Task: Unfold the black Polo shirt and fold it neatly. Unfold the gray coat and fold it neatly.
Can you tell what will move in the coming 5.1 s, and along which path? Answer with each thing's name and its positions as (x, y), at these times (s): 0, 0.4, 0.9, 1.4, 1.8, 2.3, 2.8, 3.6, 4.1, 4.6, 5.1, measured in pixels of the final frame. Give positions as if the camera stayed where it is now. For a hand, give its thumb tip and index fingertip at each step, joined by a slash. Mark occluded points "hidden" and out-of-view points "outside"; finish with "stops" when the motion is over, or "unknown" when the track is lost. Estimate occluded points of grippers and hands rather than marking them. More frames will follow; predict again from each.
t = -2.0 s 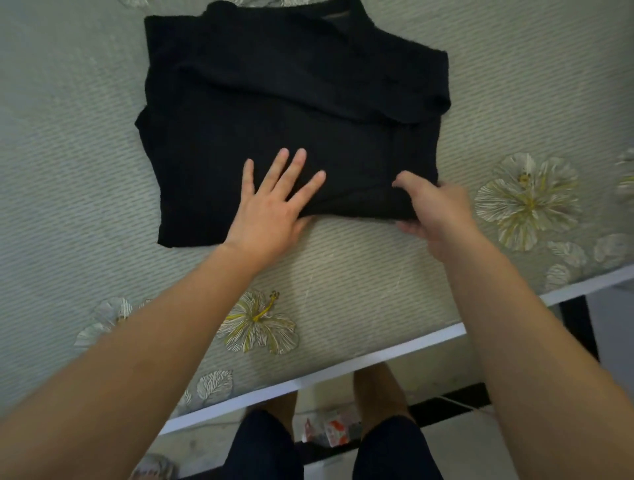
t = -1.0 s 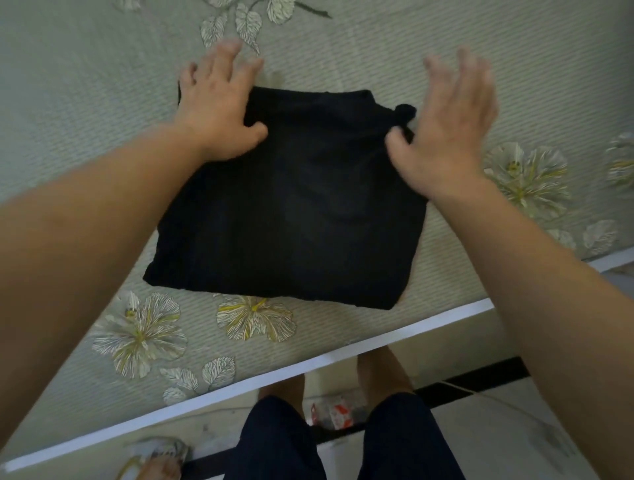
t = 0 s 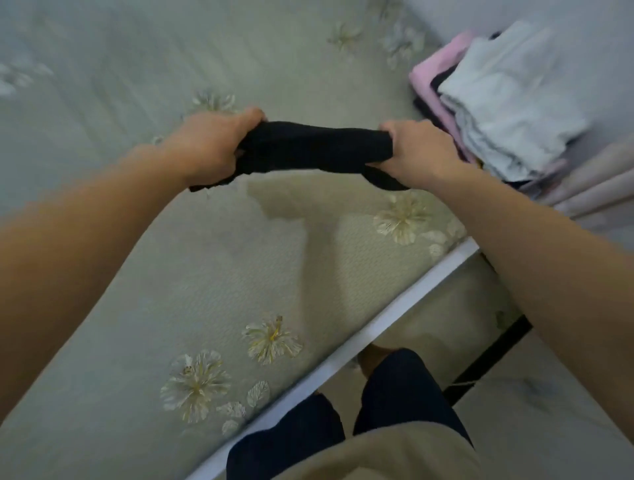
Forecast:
black polo shirt: (309, 150) (496, 17) (588, 32) (561, 49) (545, 78) (526, 92) (552, 67) hidden hidden hidden hidden
left hand: (240, 149)/(260, 127) outside outside outside (525, 17)/outside (514, 96)/(515, 66) (499, 26)/outside unknown
right hand: (362, 158)/(378, 149) outside outside (609, 69)/(608, 72) (580, 98)/(597, 111) (506, 126)/(540, 110) (557, 77)/(579, 74) unknown

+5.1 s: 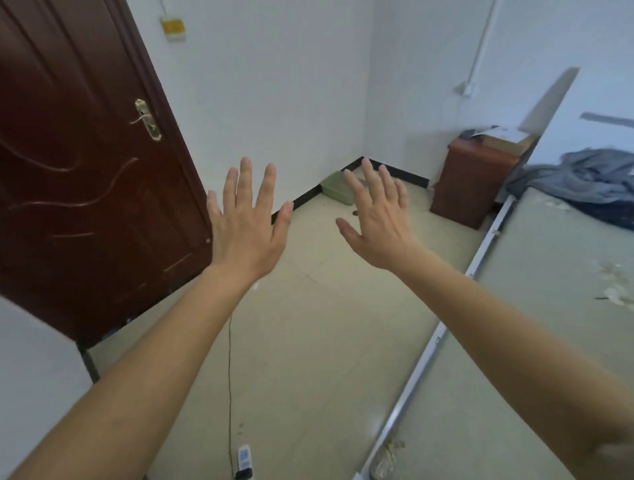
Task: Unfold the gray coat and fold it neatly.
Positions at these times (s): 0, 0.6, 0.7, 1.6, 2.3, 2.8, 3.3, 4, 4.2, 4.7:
gray knit coat with dark lining: (586, 183) (586, 183) (586, 183) (586, 183) (586, 183) (586, 183) (614, 187) (605, 210) (604, 210) (600, 220)
left hand: (285, 203)/(266, 169) (415, 124)/(412, 100) (432, 114)/(431, 92) (518, 82)/(525, 72) (595, 115)/(606, 107) (612, 147)/(625, 143) (600, 180)/(615, 173) (567, 211)/(592, 221) (567, 211)/(591, 221) (580, 206)/(589, 213)
right hand: (340, 219)/(351, 173) (449, 156)/(470, 136) (468, 148)/(488, 130) (546, 110)/(569, 97) (623, 147)/outside (626, 170)/outside (596, 199)/(612, 207) (598, 230)/(621, 237) (599, 235)/(615, 241) (570, 251)/(593, 264)

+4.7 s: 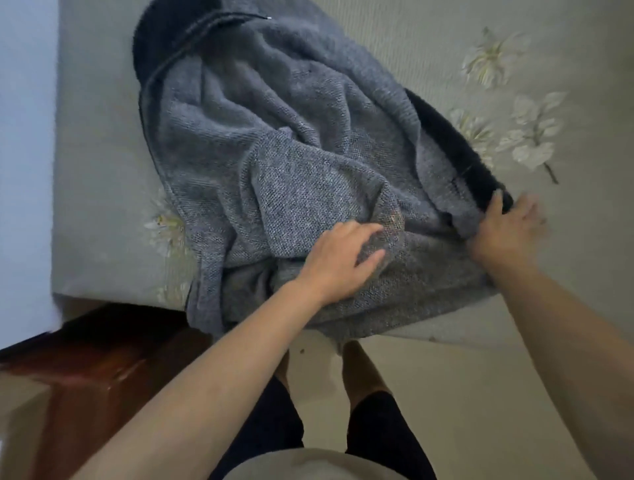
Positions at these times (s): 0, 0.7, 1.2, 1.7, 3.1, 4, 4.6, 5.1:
gray knit coat with dark lining: (312, 173) (333, 187) (343, 201) (352, 206) (370, 209) (348, 205) (361, 214) hidden
left hand: (378, 250)/(379, 223) (220, 219)/(203, 205) (260, 173)/(217, 150) (264, 248)/(254, 256) (370, 213)/(365, 220) (265, 203)/(249, 188) (342, 265)/(313, 210) unknown
right hand: (479, 237)/(499, 196) (341, 253)/(338, 222) (306, 265)/(332, 245) (324, 228)/(344, 243) (472, 150)/(472, 153) (371, 260)/(378, 222) (467, 242)/(468, 232) unknown

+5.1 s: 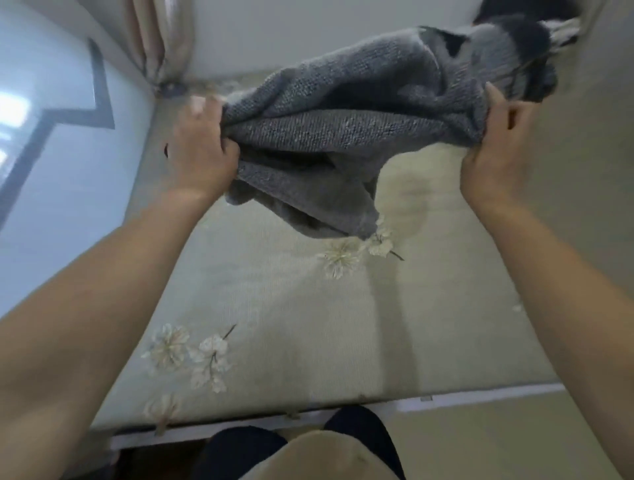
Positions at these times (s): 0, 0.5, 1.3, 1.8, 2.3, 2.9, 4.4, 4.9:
gray knit coat with dark lining: (347, 129) (365, 279) (370, 286) (354, 290) (332, 289) (320, 307) (315, 307) (321, 323)
left hand: (221, 141)/(221, 110) (290, 360)/(299, 362) (318, 340)/(327, 329) (262, 287)/(259, 284) (295, 286)/(274, 279) (253, 398)/(241, 400) (269, 319)/(263, 290) (290, 305)/(288, 317)
right hand: (487, 141)/(499, 87) (429, 354)/(434, 340) (371, 326)/(384, 337) (336, 380)/(327, 346) (388, 344)/(399, 318) (404, 360)/(409, 357) (329, 286)/(323, 287) (315, 317)/(311, 307)

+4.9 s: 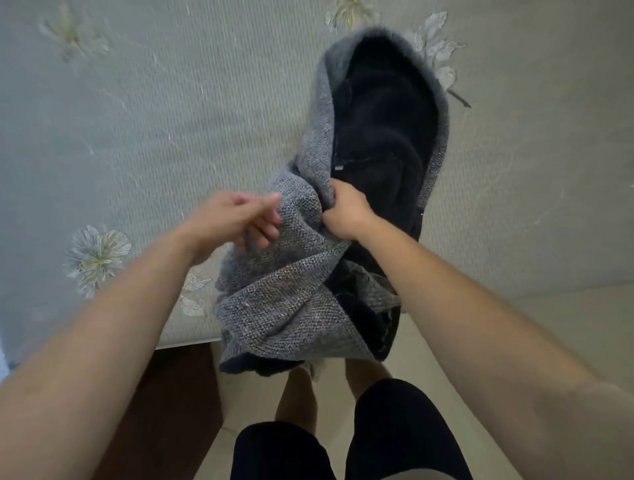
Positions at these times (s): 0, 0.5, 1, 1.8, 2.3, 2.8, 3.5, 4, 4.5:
gray knit coat with dark lining: (332, 223) (366, 271) outside hidden (577, 460) hidden hidden (385, 148) (371, 154)
left hand: (280, 204)/(279, 222) (366, 166)/(372, 167) unknown
right hand: (322, 214)/(314, 197) (360, 319)/(359, 275) unknown

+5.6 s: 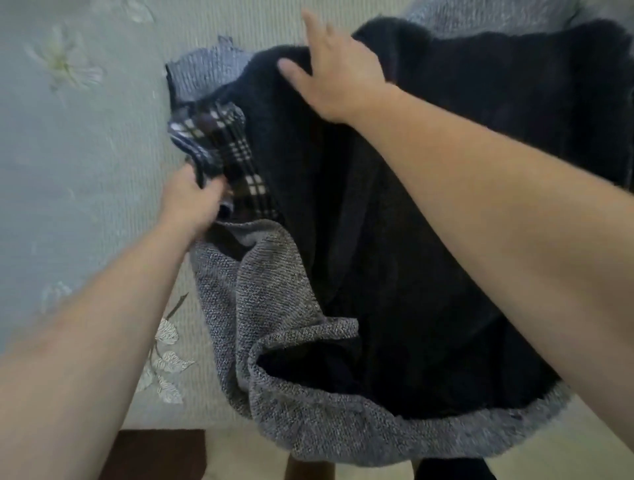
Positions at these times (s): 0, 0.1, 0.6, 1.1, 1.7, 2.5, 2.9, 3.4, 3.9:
gray knit coat with dark lining: (381, 247) (377, 247) (342, 234) (346, 234) (424, 227) (412, 211) (406, 198) (400, 215) (385, 245)
left hand: (219, 174)/(216, 172) (233, 189)/(224, 173) (167, 192)/(151, 185) (143, 67)/(157, 74) (320, 127)/(288, 108) (316, 21)/outside (338, 38)/(311, 4) (323, 31)/(302, 40) (329, 162)/(312, 149)
right hand: (292, 60)/(306, 30) (293, 99)/(309, 84) (282, 88)/(277, 37) (330, 52)/(333, 50) (470, 100)/(447, 117) (452, 1)/(435, 32) (460, 9)/(478, 2) (386, 132)/(396, 94) (405, 226)/(429, 199)

